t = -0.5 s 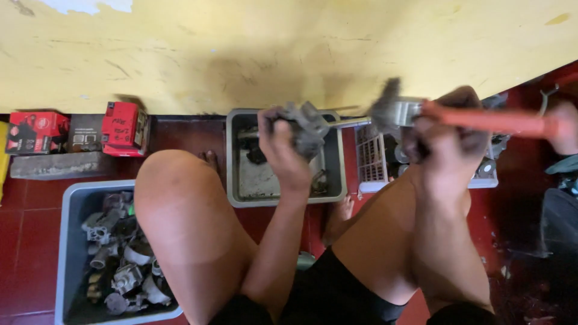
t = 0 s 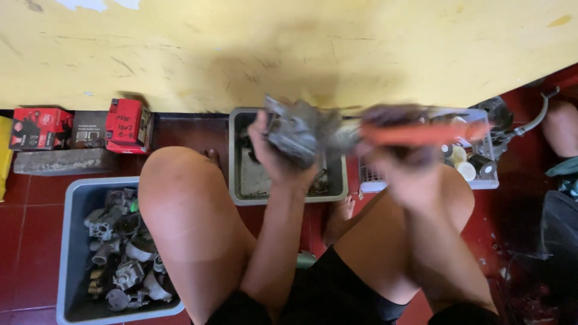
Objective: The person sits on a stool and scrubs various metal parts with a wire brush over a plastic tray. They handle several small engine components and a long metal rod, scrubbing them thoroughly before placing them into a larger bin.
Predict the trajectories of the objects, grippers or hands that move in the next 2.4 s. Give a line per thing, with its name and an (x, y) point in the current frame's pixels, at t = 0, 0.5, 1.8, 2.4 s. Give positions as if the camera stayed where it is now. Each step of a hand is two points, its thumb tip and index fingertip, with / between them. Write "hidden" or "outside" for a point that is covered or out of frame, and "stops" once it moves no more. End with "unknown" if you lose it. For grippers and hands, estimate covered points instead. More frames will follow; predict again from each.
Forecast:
grey metal carburetor: (292, 132) (311, 141) (299, 140) (288, 124)
brush with orange handle: (402, 135) (381, 177) (393, 171) (409, 142)
left hand: (261, 111)/(286, 103) (294, 140)/(287, 117) (255, 137)/(276, 119) (259, 109)/(278, 99)
right hand: (370, 128)/(376, 112) (344, 156)/(346, 142) (335, 152)/(348, 136) (393, 148)/(382, 137)

